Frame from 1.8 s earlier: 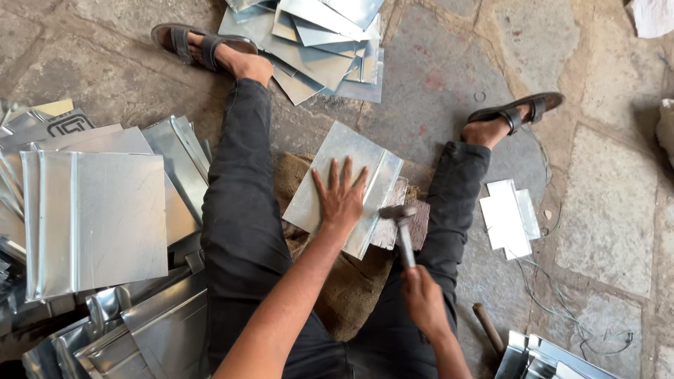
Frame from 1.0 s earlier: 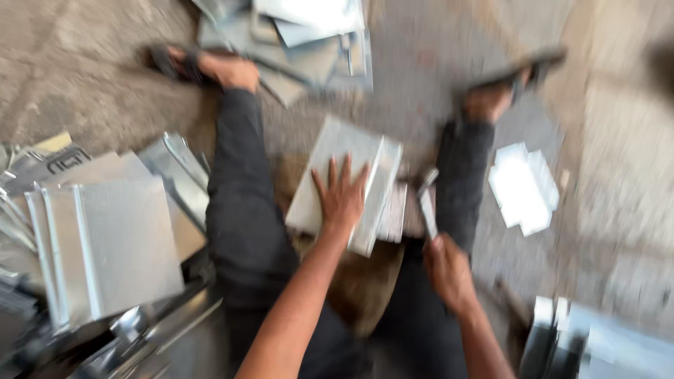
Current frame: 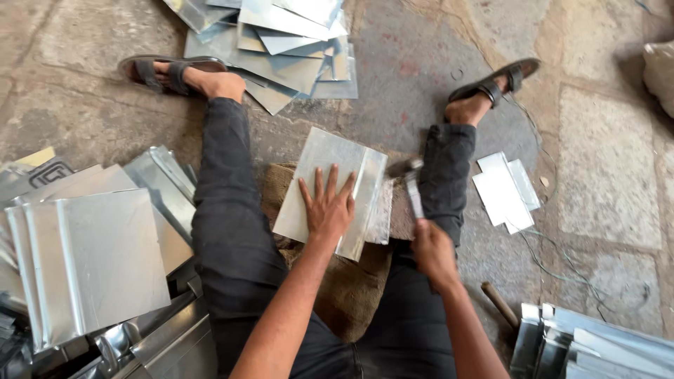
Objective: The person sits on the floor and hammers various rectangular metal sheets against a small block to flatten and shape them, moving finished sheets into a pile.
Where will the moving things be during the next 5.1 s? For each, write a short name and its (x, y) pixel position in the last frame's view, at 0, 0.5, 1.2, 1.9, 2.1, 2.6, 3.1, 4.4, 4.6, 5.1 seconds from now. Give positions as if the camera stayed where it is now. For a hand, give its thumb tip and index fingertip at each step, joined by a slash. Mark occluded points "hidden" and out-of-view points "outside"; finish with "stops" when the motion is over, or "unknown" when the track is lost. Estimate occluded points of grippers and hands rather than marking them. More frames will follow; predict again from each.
ball-peen hammer: (416, 202) (419, 195) (397, 220) (396, 231) (392, 247) (401, 252) (526, 278) (463, 235) (403, 219) (382, 228)
rectangular metal sheet with folded edge: (331, 194) (330, 187) (327, 187) (332, 184) (329, 166) (327, 165) (327, 162) (330, 156) (331, 167) (328, 157)
left hand: (352, 191)/(354, 168) (350, 193)/(352, 171) (345, 214)/(333, 188) (318, 182)/(287, 165) (320, 174)/(286, 165) (322, 174)/(282, 169) (320, 174)/(289, 174) (322, 172)/(287, 170) stops
right hand: (419, 224)/(410, 239) (424, 213)/(413, 227) (404, 239)/(401, 245) (402, 246)/(399, 262) (392, 262)/(390, 278) (407, 276)/(396, 287) (482, 264)/(465, 263) (443, 245)/(451, 249) (411, 242)/(405, 255) (398, 250)/(398, 259)

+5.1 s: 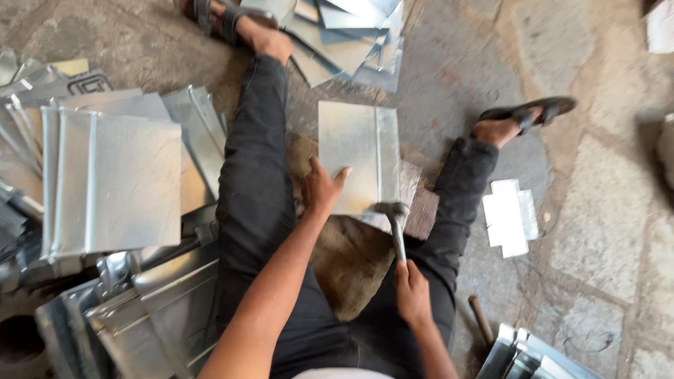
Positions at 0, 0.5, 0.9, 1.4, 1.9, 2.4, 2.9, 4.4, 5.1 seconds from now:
ball-peen hammer: (399, 242) (480, 294) (526, 284) (429, 229) (416, 262) (571, 329) (479, 232) (418, 244) (428, 243)
left hand: (350, 170)/(314, 159) (349, 175)/(315, 167) (351, 171)/(316, 163) (347, 168)/(315, 162) (350, 171)/(314, 162) (351, 180)/(314, 169) (348, 180)/(314, 169) (347, 180)/(312, 165) (339, 185)/(310, 171)
right hand: (411, 268)/(407, 277) (460, 303)/(443, 304) (492, 314)/(465, 304) (425, 266)/(412, 276) (417, 277)/(411, 286) (511, 317)/(489, 296) (459, 264)/(442, 265) (417, 268)/(407, 279) (426, 252)/(417, 267)

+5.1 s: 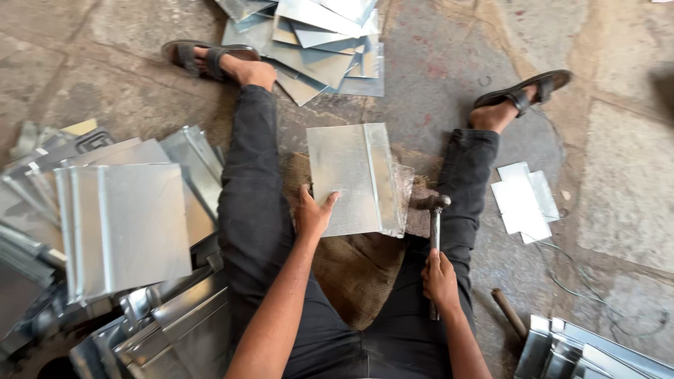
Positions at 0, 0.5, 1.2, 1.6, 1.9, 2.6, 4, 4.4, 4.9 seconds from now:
ball-peen hammer: (435, 238) (441, 240) (445, 243) (453, 240) (577, 335) (563, 315) (433, 227) (604, 264) (584, 239)
rectangular metal sheet with folded edge: (352, 179) (346, 193) (354, 190) (352, 177) (351, 169) stops
left hand: (337, 195)/(308, 187) (312, 183)/(310, 169) (378, 197)/(383, 176) (361, 178)/(360, 153) (363, 169)/(358, 146) (367, 167)/(359, 143) stops
right hand: (433, 248)/(427, 264) (445, 251)/(433, 264) (445, 249)/(432, 262) (453, 271)/(437, 276) (564, 341)/(536, 301) (502, 298)/(470, 265) (446, 263)/(442, 265) (528, 279)/(503, 272) (527, 277)/(499, 276)

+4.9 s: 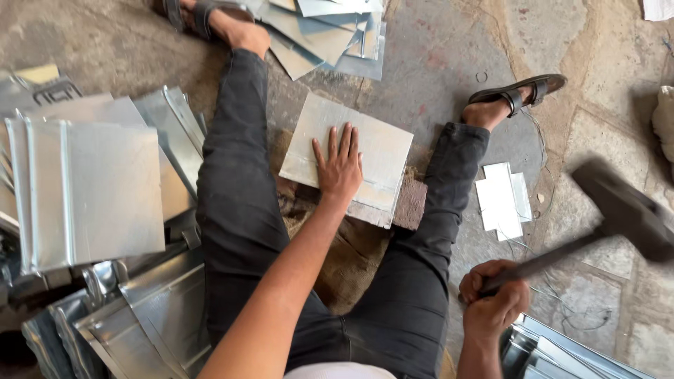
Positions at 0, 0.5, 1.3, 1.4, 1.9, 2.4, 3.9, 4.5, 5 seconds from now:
ball-peen hammer: (569, 248) (527, 227) (413, 223) (419, 227) (460, 231) (419, 224) (410, 216) (428, 238) (431, 237)
left hand: (360, 155)/(354, 128) (360, 155)/(353, 128) (357, 156)/(351, 127) (357, 155)/(352, 126) (357, 157)/(351, 129) (359, 159)/(352, 133) (357, 155)/(351, 127) (365, 188)/(353, 155) (363, 201)/(362, 178)
right hand: (508, 279)/(481, 275) (500, 272)/(472, 276) (420, 252)/(417, 264) (424, 253)/(415, 271) (447, 256)/(435, 265) (428, 250)/(428, 264) (416, 231)/(411, 233) (428, 244)/(416, 249) (433, 242)/(417, 248)

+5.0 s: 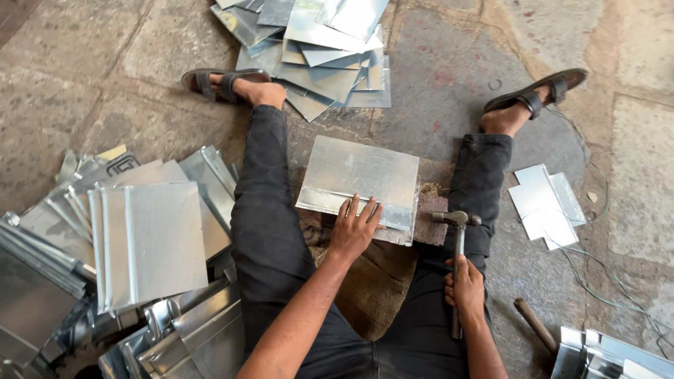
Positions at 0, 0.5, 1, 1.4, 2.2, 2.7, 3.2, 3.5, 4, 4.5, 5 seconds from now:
ball-peen hammer: (459, 251) (460, 251) (460, 246) (446, 247) (457, 220) (592, 274) (592, 236) (448, 207) (458, 212) (444, 216) (439, 217)
rectangular metal sheet with folded edge: (358, 183) (366, 210) stops
left hand: (384, 223)/(380, 202) (379, 151)/(372, 164) (380, 175)/(372, 159) (389, 192)/(380, 169) (389, 205)/(379, 179) stops
right hand: (461, 256)/(447, 263) (465, 256)/(449, 265) (462, 253)/(448, 264) (436, 261)/(441, 276) (465, 245)/(448, 263) (516, 276)/(498, 257) (513, 261)/(496, 260) (458, 239)/(454, 257) (463, 239)/(458, 257) (450, 249)/(449, 262) (444, 251)/(442, 264)

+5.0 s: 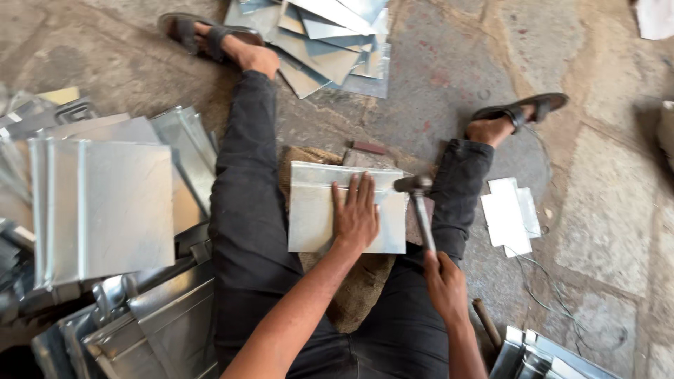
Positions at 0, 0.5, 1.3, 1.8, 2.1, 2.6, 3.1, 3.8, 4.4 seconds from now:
ball-peen hammer: (423, 221) (436, 230) (436, 236) (437, 237) (436, 238) (475, 226) (433, 225) (417, 221) (435, 214)
rectangular metal sheet with folded edge: (348, 208) (344, 211) (360, 212) (365, 214) (351, 225) (359, 216) (358, 210) (358, 217) (357, 220)
left hand: (376, 206)/(369, 178) (373, 207)/(366, 179) (330, 192)/(301, 170) (369, 179)/(366, 146) (380, 192)/(387, 167) (373, 205)/(369, 179) (372, 204)/(368, 177) (371, 209)/(369, 181) (370, 210)/(368, 183)
right hand: (425, 255)/(420, 268) (433, 255)/(428, 269) (435, 256)/(427, 274) (439, 258)/(425, 270) (437, 260)/(423, 274) (461, 268)/(455, 277) (425, 255)/(424, 259) (430, 254)/(426, 270) (436, 256)/(433, 269)

